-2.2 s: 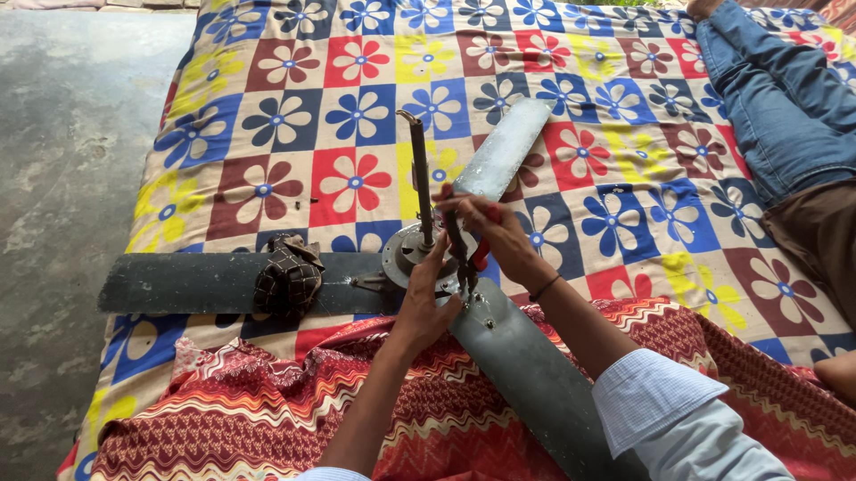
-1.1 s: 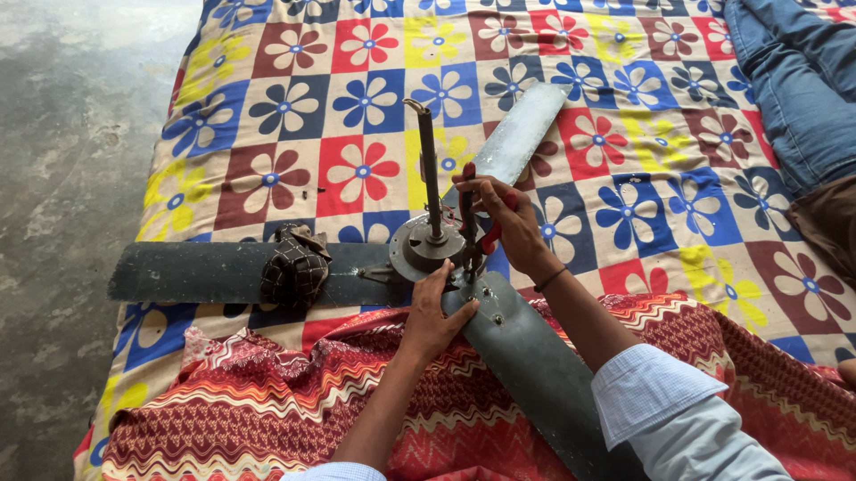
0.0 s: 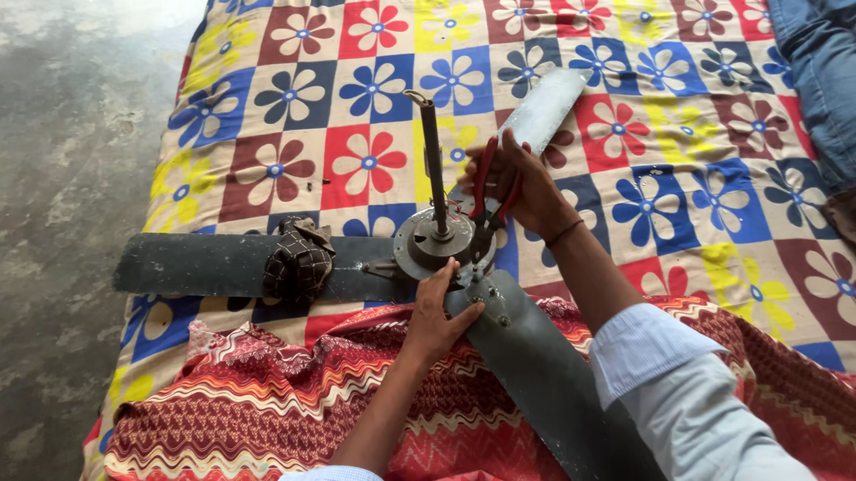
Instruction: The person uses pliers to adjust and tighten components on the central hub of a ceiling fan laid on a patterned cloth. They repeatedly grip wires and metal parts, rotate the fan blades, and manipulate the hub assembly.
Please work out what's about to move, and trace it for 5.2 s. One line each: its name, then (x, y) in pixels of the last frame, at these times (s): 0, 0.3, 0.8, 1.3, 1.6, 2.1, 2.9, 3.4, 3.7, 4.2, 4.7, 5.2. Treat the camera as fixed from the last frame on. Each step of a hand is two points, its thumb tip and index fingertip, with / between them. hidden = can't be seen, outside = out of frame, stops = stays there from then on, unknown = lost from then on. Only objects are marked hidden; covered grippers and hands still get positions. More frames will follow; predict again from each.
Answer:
red-handled pliers: (488, 216) (489, 211) (484, 223) (484, 227) (482, 227) (474, 232) (479, 221) (486, 215) (484, 216) stops
left hand: (482, 308)/(450, 258) (483, 309)/(450, 259) (484, 309)/(451, 258) (484, 308)/(451, 258) (484, 309)/(451, 258) (483, 309)/(455, 257) (480, 304)/(452, 255) (473, 201)/(458, 164) (474, 200)/(454, 155) (471, 201)/(457, 158) stops
right hand: (512, 130)/(471, 155) (511, 145)/(482, 135) (507, 166)/(478, 153) (508, 169)/(476, 156) (504, 170)/(471, 165) (489, 161)/(450, 175) (503, 155)/(458, 163) (510, 155)/(470, 153) (506, 160)/(470, 155) (500, 162)/(471, 154) stops

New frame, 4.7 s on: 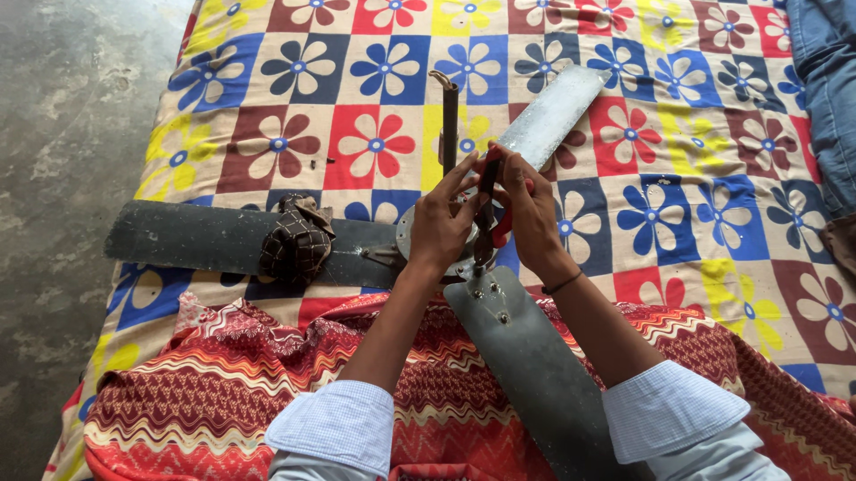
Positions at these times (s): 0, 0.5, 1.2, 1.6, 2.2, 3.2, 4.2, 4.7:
red-handled pliers: (490, 216) (489, 218) (487, 225) (483, 229) (478, 237) (495, 228) (484, 233) (459, 235)
left hand: (478, 198)/(473, 151) (478, 198)/(476, 152) (481, 199)/(484, 174) (481, 171)/(488, 147) (427, 185)/(464, 168) (494, 197)/(490, 161) (479, 200)/(478, 194) (398, 200)/(421, 196)
right hand: (517, 162)/(489, 147) (513, 165)/(490, 148) (514, 171)/(490, 169) (517, 166)/(490, 165) (478, 187)/(445, 197) (530, 185)/(509, 160) (508, 183)/(485, 168) (470, 195)/(433, 207)

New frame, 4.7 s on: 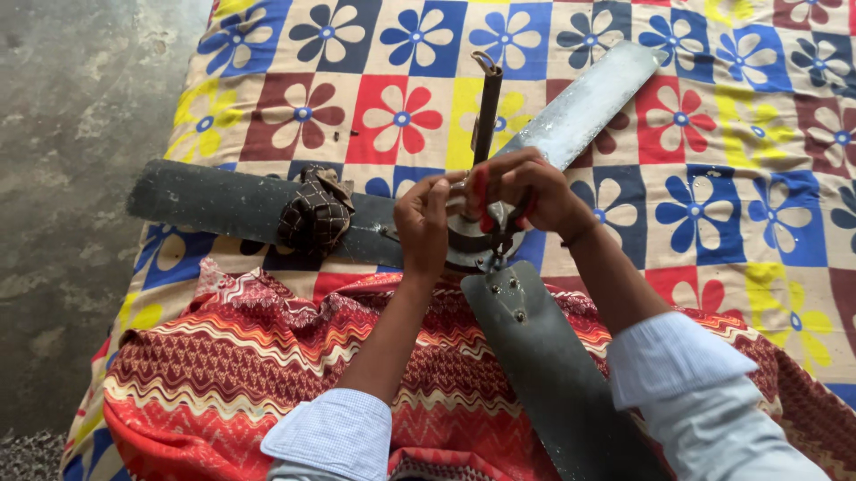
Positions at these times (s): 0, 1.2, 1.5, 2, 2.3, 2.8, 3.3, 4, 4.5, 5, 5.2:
red-handled pliers: (499, 216) (526, 219) (526, 217) (524, 206) (529, 217) (564, 247) (598, 277) stops
left hand: (441, 178)/(463, 176) (524, 187)/(521, 173) (526, 184)/(525, 169) (521, 178)/(518, 162) (529, 190)/(528, 171) (487, 255)/(485, 247) (492, 253)/(488, 252) (496, 275)/(496, 298) (503, 276)/(507, 293) (504, 278)/(508, 293) (507, 284)/(511, 296)
right hand: (514, 176)/(476, 187) (548, 173)/(537, 132) (551, 174)/(544, 130) (547, 172)/(550, 130) (559, 174)/(564, 123) (534, 236)/(537, 221) (507, 251)/(515, 245) (508, 248)/(519, 242) (487, 258)/(502, 254) (490, 252)/(493, 249) (528, 233)/(525, 229)

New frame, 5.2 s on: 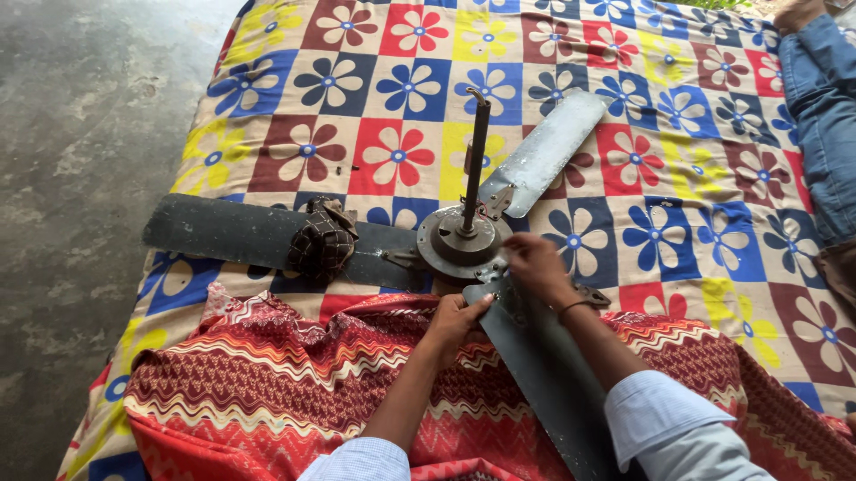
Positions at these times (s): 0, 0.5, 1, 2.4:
red-handled pliers: (578, 290) (557, 254) (521, 225) (496, 230)
left hand: (489, 296)/(492, 308) (471, 282)/(478, 299) (466, 278)/(465, 277) (467, 282)/(468, 255)
right hand: (505, 250)/(502, 247) (547, 264)/(550, 233) (525, 189)/(513, 166) (510, 195)/(491, 179)

